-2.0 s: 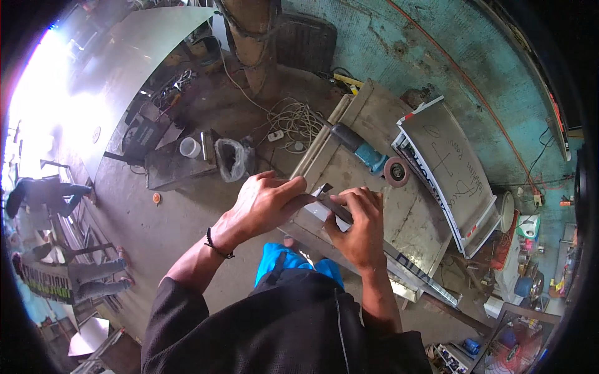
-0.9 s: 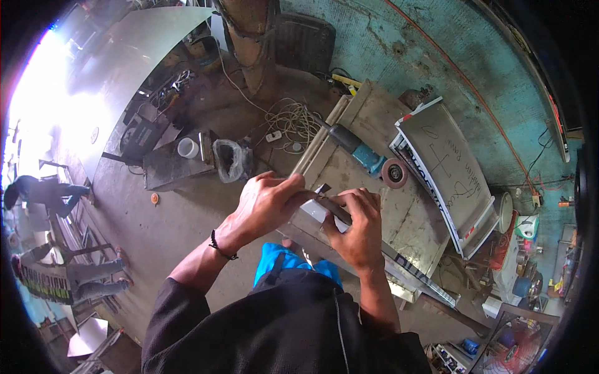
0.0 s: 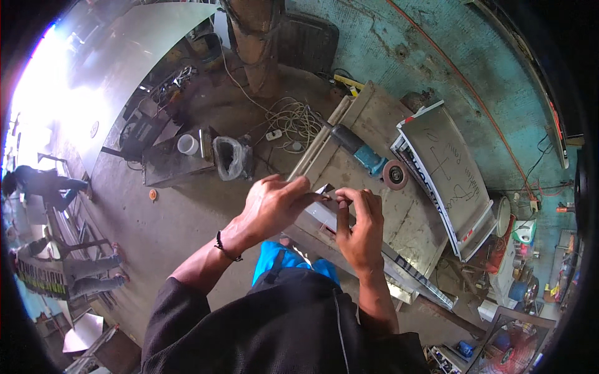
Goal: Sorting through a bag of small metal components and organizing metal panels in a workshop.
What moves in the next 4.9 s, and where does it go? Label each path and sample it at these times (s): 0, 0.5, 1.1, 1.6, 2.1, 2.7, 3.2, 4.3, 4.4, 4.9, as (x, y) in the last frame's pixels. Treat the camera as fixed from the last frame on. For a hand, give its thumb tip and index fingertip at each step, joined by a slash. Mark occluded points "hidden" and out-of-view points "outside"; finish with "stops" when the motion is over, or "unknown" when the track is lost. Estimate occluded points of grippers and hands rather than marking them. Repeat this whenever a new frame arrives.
folded metal panel with white PHOENIX film: (387, 260) (386, 260) (385, 260) (384, 261) (375, 257) (361, 246) (361, 244) (362, 241) (361, 242) (366, 241)
small triangular metal piece: (319, 196) (314, 197) (314, 198) (289, 159) (333, 156) (337, 155) stops
thin strip of protective film: (335, 200) (331, 199) (330, 201) (327, 201) (322, 201) (330, 198) hidden (330, 199) (332, 199) (389, 237)
left hand: (314, 199)/(299, 197) (311, 203)/(294, 201) (312, 205)/(295, 203) (292, 161)/(289, 165) (328, 155)/(326, 159) (333, 154)/(331, 166) (334, 152)/(330, 163) (333, 153)/(331, 165) (333, 152)/(331, 164) (326, 148)/(329, 157)
right hand: (341, 205)/(341, 194) (338, 207)/(339, 195) (337, 207)/(338, 197) (333, 207)/(334, 197) (330, 208)/(329, 201) (341, 205)/(339, 198) (338, 201)/(339, 198) (346, 207)/(339, 197) (347, 208)/(344, 199) (404, 242)/(406, 240)

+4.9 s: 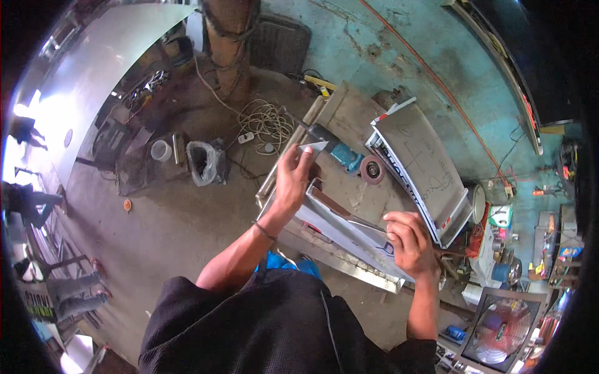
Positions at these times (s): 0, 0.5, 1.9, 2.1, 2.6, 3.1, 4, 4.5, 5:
folded metal panel with white PHOENIX film: (350, 234) (365, 233) (375, 249) (376, 247) stops
small triangular metal piece: (315, 149) (307, 141) (345, 216) (346, 215) (346, 210) (348, 212) (348, 211) (344, 208) (348, 213)
thin strip of protective film: (374, 227) (437, 258) (387, 243) (387, 241) (387, 238) (388, 234) stops
left hand: (305, 147)/(307, 156) (303, 141)/(306, 149) (343, 218)/(333, 213) (344, 218)/(333, 213) (344, 211)/(333, 210) (347, 213)/(335, 212) (346, 213)/(336, 213) (343, 213)/(332, 212) (343, 217)/(335, 215)
right hand: (390, 231)/(391, 229) (449, 266)/(448, 267) (398, 224)/(392, 226) (397, 223)/(392, 224) (396, 222)/(392, 223) stops

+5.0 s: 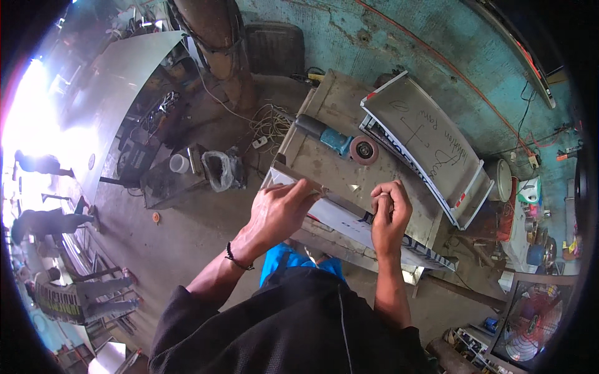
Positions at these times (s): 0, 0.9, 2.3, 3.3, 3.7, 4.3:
small triangular metal piece: (320, 192) (321, 190) (324, 154) stops
thin strip of protective film: (373, 211) (372, 209) (332, 187) (367, 207) (336, 190) (363, 206)
left hand: (315, 197)/(305, 195) (316, 196)/(307, 194) (325, 160)/(315, 158) (328, 153)/(314, 155) (326, 156)/(313, 157) (326, 157)/(313, 158)
right hand: (383, 195)/(377, 196) (382, 195)/(377, 194) (341, 191)/(338, 183) (371, 198)/(371, 193) (349, 194)/(345, 187) (365, 200)/(365, 194)

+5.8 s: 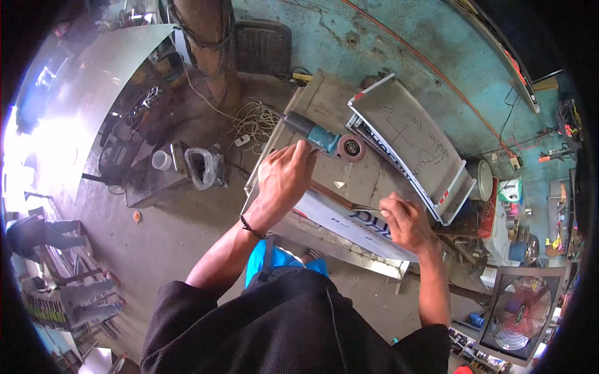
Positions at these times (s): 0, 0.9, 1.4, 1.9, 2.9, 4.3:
folded metal panel with white PHOENIX film: (341, 218) (360, 227) (357, 226) (356, 223) (351, 222) (361, 229)
small triangular metal piece: (314, 151) (300, 149) (304, 151) (308, 150) (309, 148) (288, 143)
thin strip of protective film: (371, 209) (419, 256) (387, 227) (363, 218) (365, 217) (464, 269)
left hand: (318, 155)/(304, 156) (305, 150)/(290, 153) (308, 153)/(296, 155) (311, 151)/(297, 152) (313, 151)/(298, 152) (293, 146)/(278, 135)
right hand: (385, 211)/(386, 206) (424, 241)/(426, 241) (376, 220)/(378, 223) (373, 220)/(377, 219) (373, 220)/(377, 216) (486, 263)/(486, 262)

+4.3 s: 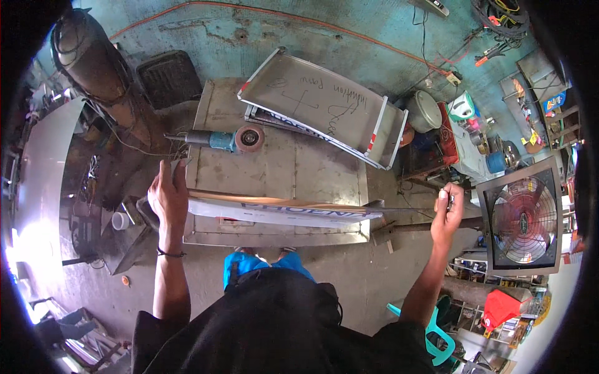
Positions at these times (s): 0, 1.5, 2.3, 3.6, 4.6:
folded metal panel with white PHOENIX film: (281, 212) (274, 207) (217, 217) (263, 150) (276, 155)
small triangular metal piece: (176, 165) (181, 154) hidden (148, 126) hidden
thin strip of protective film: (421, 208) (420, 225) hidden hidden hidden
left hand: (179, 166)/(167, 162) (187, 158)/(176, 161) (201, 173)/(191, 173) (142, 131)/(154, 133) (153, 114)/(172, 119)
right hand: (445, 190)/(445, 189) (427, 209)/(426, 204) (221, 181)/(229, 169) (308, 182)/(332, 165) (355, 195)/(368, 175)

